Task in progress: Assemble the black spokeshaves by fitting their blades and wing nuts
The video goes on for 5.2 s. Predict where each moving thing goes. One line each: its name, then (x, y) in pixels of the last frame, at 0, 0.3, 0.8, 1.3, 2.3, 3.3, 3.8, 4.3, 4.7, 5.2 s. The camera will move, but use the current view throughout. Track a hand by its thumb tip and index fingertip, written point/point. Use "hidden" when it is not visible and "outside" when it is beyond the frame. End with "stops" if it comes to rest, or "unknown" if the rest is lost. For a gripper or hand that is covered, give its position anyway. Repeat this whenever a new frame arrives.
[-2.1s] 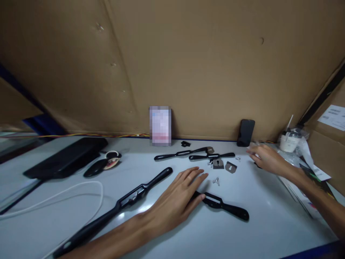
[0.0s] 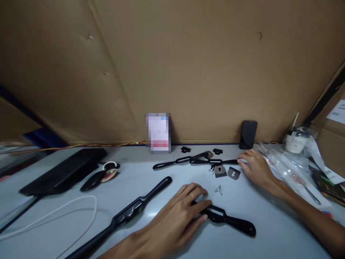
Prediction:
slotted steel blade: (220, 171) (220, 171) (220, 171) (220, 171) (226, 180) (222, 184) (215, 194) (217, 219) stops
black cap plate: (217, 151) (217, 152) (215, 181) (240, 173) (216, 167) stops
left hand: (205, 213)/(215, 206) (205, 214)/(213, 208) (208, 216)/(208, 212) (206, 216)/(209, 212) (206, 215)/(207, 210) (207, 215)/(206, 215) (208, 219)/(203, 224) (206, 217)/(211, 214) (205, 216)/(213, 211) (192, 222)/(216, 214)
right hand: (237, 159)/(235, 160) (219, 152)/(219, 149) (219, 179)/(217, 180) (240, 168)/(239, 172) (227, 179)/(224, 177) (224, 178)/(226, 182) (218, 193)/(215, 187) (219, 195)/(216, 202) (225, 215)/(218, 219) (230, 228)/(220, 234)

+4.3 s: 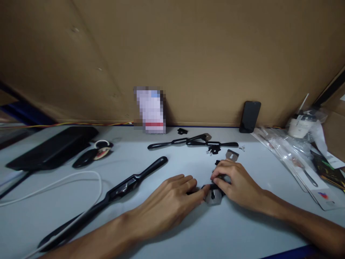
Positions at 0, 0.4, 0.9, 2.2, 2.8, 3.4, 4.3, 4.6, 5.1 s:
black spokeshave: (213, 190) (212, 189) (210, 188) (210, 184) stops
slotted steel blade: (213, 197) (211, 195) (212, 195) (211, 192) (212, 190) (213, 189) (207, 184) stops
black cap plate: (218, 163) (218, 163) (218, 163) (218, 163) (220, 165) (222, 166) (213, 187) stops
silver wing nut: (215, 171) (215, 171) (215, 171) (215, 171) (215, 171) (215, 171) (213, 169) (219, 169) (225, 162)
left hand: (201, 195)/(207, 192) (201, 193)/(209, 190) (187, 199)/(212, 192) (195, 213)/(208, 203) (193, 200)/(208, 199) (194, 194)/(208, 194) (197, 202)/(212, 196) stops
right hand: (216, 175)/(213, 181) (221, 194)/(214, 197) (225, 205)/(215, 210) (224, 197)/(213, 199) (227, 160)/(225, 161) (228, 161)/(228, 164) (217, 171)/(210, 168) (217, 169)/(215, 173) (223, 162)/(218, 163)

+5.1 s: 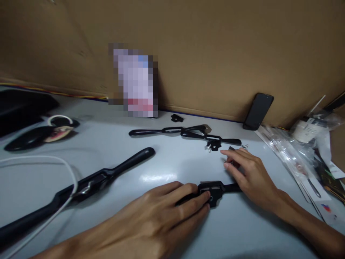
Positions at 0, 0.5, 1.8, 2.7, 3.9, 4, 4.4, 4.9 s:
silver wing nut: (227, 163) (214, 196) (211, 194) (213, 198) stops
left hand: (192, 217)/(209, 209) (194, 215)/(210, 207) (195, 211)/(211, 206) (190, 210)/(213, 206) (196, 213)/(211, 208) (195, 213)/(212, 207) stops
right hand: (226, 162)/(219, 163) (218, 195)/(216, 202) (214, 200)/(205, 191) (223, 195)/(208, 192) (227, 199)/(204, 199) (226, 198)/(207, 196) (226, 198)/(216, 201) (227, 201)/(210, 209)

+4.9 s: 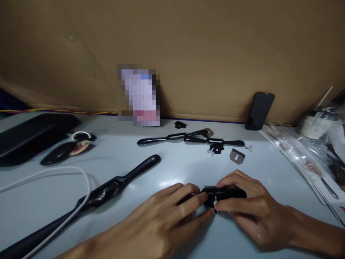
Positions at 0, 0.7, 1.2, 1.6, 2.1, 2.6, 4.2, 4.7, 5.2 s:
black spokeshave: (213, 192) (213, 192) (213, 192) (213, 192) (213, 193) (213, 193) (219, 195) (152, 204) (146, 200)
black spokeshave: (103, 194) (103, 194) (103, 194) (103, 194) (103, 194) (103, 194) (103, 194) (81, 196) (82, 196)
left hand: (196, 217)/(216, 211) (195, 216)/(214, 212) (195, 215)/(216, 212) (193, 214)/(214, 213) (195, 213)/(215, 213) (195, 214)/(214, 213) (201, 232)/(224, 221) (195, 239)/(221, 226) (196, 253)/(205, 232)
right hand: (230, 205)/(213, 213) (229, 204)/(220, 211) (232, 207)/(211, 211) (229, 203)/(218, 208) (230, 204)/(211, 203) (231, 207)/(211, 211) (229, 194)/(223, 187) (239, 162)/(233, 161) (235, 167)/(230, 165)

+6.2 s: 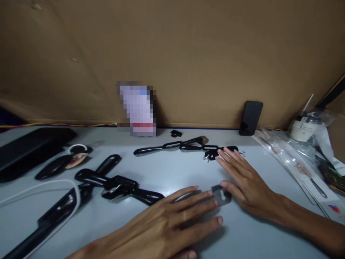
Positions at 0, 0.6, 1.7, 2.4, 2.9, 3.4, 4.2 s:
black spokeshave: (210, 148) (210, 148) (207, 182) (205, 189) (210, 204) (214, 213) (214, 214)
slotted steel blade: (221, 195) hidden (236, 176) (246, 171) (228, 170) (215, 192) (213, 194)
left hand: (194, 240)/(223, 219) (189, 224)/(213, 207) (181, 190)/(190, 168) (177, 205)/(199, 201) (165, 223)/(205, 209) (186, 225)/(210, 227) (184, 226)/(207, 227)
right hand: (220, 182)/(211, 158) (225, 162)/(220, 159) (237, 161)/(241, 175) (246, 175)/(244, 167) (231, 169)/(221, 161) (216, 193)/(213, 188) (219, 191)/(212, 191)

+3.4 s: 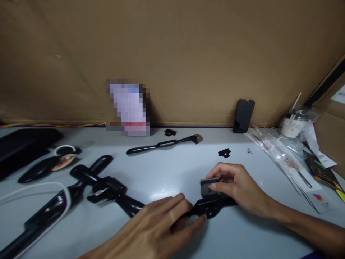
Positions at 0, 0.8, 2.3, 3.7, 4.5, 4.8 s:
slotted steel blade: (209, 187) (208, 189) (209, 208) (207, 205) stops
black cap plate: (224, 153) (224, 153) (224, 153) (210, 208) (210, 215) (210, 215)
left hand: (181, 217)/(205, 219) (179, 219)/(202, 220) (187, 221)/(204, 214) (175, 211)/(196, 212) (169, 214)/(197, 212) (174, 213)/(197, 212)
right hand: (211, 188)/(208, 183) (213, 186)/(206, 186) (216, 213)/(202, 195) (212, 194)/(213, 206) (237, 179)/(228, 172) (229, 174)/(221, 176)

